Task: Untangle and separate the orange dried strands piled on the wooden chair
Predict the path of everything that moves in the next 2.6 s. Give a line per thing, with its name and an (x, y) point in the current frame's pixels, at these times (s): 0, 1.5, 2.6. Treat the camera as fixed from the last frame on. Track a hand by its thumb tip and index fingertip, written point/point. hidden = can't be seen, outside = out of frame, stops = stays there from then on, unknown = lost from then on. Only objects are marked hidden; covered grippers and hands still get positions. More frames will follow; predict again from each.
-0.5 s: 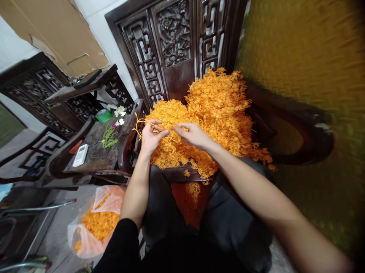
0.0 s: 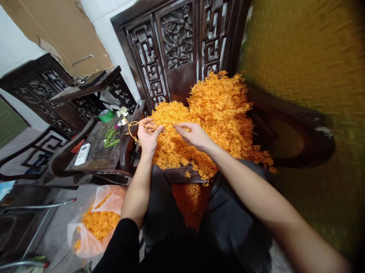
thin bare orange stem: (140, 127) (130, 131) (145, 132)
left hand: (164, 126)/(151, 121) (147, 127)/(139, 126) (151, 129)/(145, 125)
right hand: (174, 129)/(176, 132) (154, 117)/(159, 108) (164, 123)/(161, 122)

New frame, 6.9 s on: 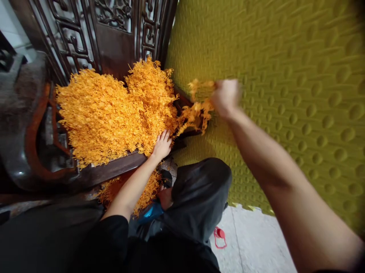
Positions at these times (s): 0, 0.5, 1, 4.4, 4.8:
branched orange dried sprig: (197, 108) (202, 98) (212, 81) (93, 161) (98, 144)
left hand: (170, 146)/(173, 138) (175, 124)/(173, 116) (180, 124)/(180, 112) (103, 153)/(99, 150) (99, 129)/(101, 133)

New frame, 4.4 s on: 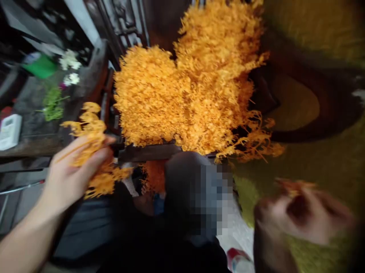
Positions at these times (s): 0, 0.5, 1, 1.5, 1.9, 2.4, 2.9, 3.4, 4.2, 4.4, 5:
branched orange dried sprig: (96, 155) (114, 135) (122, 135) (174, 155) (176, 159) (201, 186) (203, 177) (192, 151) (170, 123) (158, 113) (150, 108)
left hand: (105, 150)/(110, 142) (110, 121)/(119, 123) (123, 132)/(135, 127) (182, 168)/(177, 150) (163, 144)/(161, 131) (169, 76)/(168, 70) (155, 55)/(151, 55) (151, 101)/(137, 96) (82, 75)/(73, 78) (106, 74)/(98, 72) (83, 76)/(80, 80)

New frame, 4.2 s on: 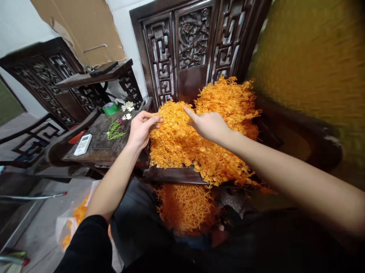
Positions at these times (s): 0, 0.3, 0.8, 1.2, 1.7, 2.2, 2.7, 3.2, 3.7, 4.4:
branched orange dried sprig: (197, 148) (189, 141) (185, 137) (183, 137) (195, 127) (219, 146) (203, 164) (197, 164) (195, 164) (212, 153)
left hand: (160, 118)/(153, 119) (166, 118)/(160, 116) (159, 119)/(153, 120) (159, 118)/(154, 121) (161, 116)/(160, 119) (185, 189)/(188, 186) (194, 148)/(190, 132) (192, 131)/(189, 136) (183, 112)/(173, 125) (200, 117)/(197, 130)
right hand: (190, 126)/(187, 109) (174, 126)/(169, 107) (182, 123)/(174, 116) (185, 123)/(174, 120) (188, 97)/(190, 94) (208, 119)/(209, 125) (194, 150)/(193, 137) (187, 145)/(189, 147) (186, 138)/(188, 149) (200, 138)/(205, 133)

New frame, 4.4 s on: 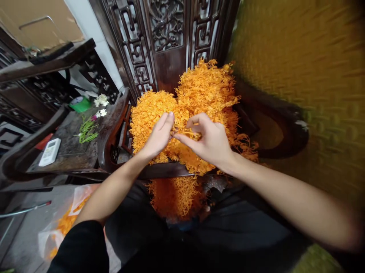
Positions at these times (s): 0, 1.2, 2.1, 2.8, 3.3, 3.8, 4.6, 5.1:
branched orange dried sprig: (189, 150) (182, 151) (185, 168) (203, 198) (219, 189) (218, 179) (192, 152) (186, 153)
right hand: (175, 135)/(182, 128) (168, 139)/(176, 132) (167, 134)/(181, 145) (173, 181)/(179, 183) (189, 173)/(199, 176) (189, 161)/(202, 164) (181, 134)/(185, 128) (175, 135)/(182, 130)

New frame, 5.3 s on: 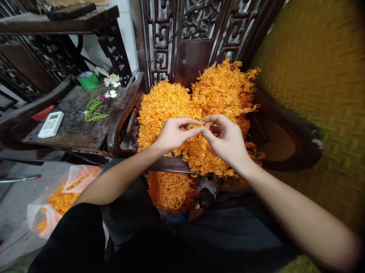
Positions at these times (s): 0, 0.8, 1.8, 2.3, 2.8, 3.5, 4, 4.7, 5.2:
branched orange dried sprig: (205, 148) (230, 137) (211, 148) (209, 147) (209, 150) (207, 148) (206, 149) (204, 152) (245, 110)
left hand: (203, 129)/(203, 126) (175, 111)/(178, 108) (210, 133)/(209, 132) (201, 124)/(198, 126) (164, 111)/(168, 103) (194, 129)/(197, 137) (202, 122)/(200, 141) (194, 107)/(205, 122) (204, 142)/(207, 137)
right hand: (199, 129)/(202, 123) (245, 100)/(254, 113) (208, 130)/(217, 115) (201, 129)/(206, 124) (203, 128)/(208, 120) (202, 144)/(202, 119) (205, 136)/(201, 109) (204, 138)/(196, 139) (253, 98)/(257, 105)

